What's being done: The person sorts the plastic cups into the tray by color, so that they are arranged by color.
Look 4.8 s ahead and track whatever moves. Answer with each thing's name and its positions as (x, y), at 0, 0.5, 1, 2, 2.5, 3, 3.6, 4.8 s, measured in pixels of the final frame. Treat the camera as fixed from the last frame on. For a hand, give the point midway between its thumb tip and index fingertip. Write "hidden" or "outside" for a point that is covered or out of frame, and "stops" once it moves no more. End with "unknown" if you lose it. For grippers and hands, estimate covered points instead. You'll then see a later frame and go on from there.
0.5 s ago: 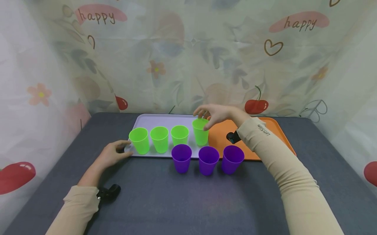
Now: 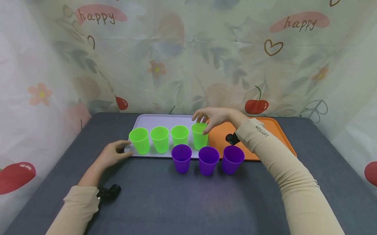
left hand: (135, 146) (134, 147) (134, 146) (135, 147) (135, 147) (135, 147) (135, 147) (121, 126)
right hand: (198, 127) (198, 129) (198, 130) (211, 115) (241, 118) (271, 131) (285, 144) (284, 149)

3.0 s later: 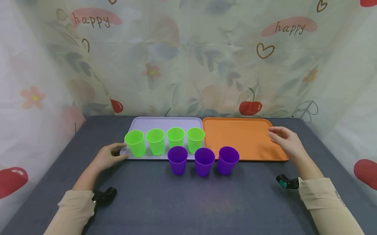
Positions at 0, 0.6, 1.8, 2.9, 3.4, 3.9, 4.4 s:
purple plastic cup: (178, 161) (178, 161) (178, 161) (178, 161) (178, 160) (177, 157) (179, 139)
left hand: (130, 149) (130, 149) (116, 129) (176, 149) (179, 152) (178, 149) (180, 134)
right hand: (264, 131) (279, 144) (277, 149) unknown

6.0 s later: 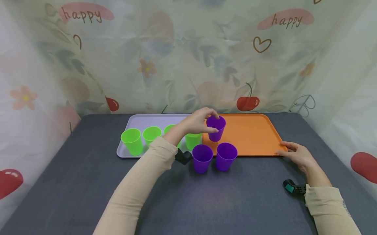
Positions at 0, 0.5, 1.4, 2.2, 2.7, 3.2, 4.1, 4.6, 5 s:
purple plastic cup: (202, 159) (202, 159) (202, 159) (202, 159) (203, 158) (203, 158) (206, 143) (218, 127) (232, 122)
left hand: (216, 125) (215, 129) (216, 126) (208, 146) (205, 153) (205, 152) (209, 138) (221, 125) (234, 119)

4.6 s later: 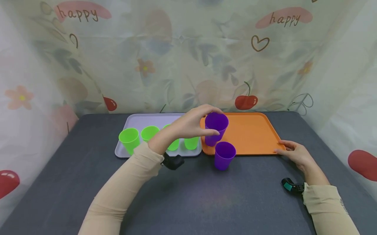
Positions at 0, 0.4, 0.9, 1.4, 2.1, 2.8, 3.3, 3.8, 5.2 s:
purple plastic cup: (216, 127) (230, 122) (234, 128) stops
purple plastic cup: (224, 155) (224, 155) (224, 155) (224, 155) (224, 155) (224, 155) (224, 155) (225, 156) (232, 148)
left hand: (219, 124) (232, 119) (236, 124) (235, 128) (235, 128) (226, 129) (221, 147) (224, 152) (233, 144)

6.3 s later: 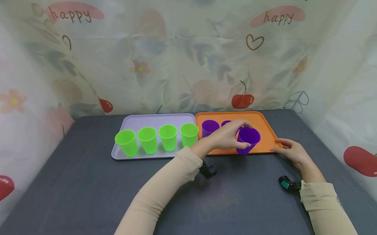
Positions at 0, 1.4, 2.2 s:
purple plastic cup: (247, 140) (249, 134) (247, 133)
left hand: (248, 136) (250, 129) (246, 128)

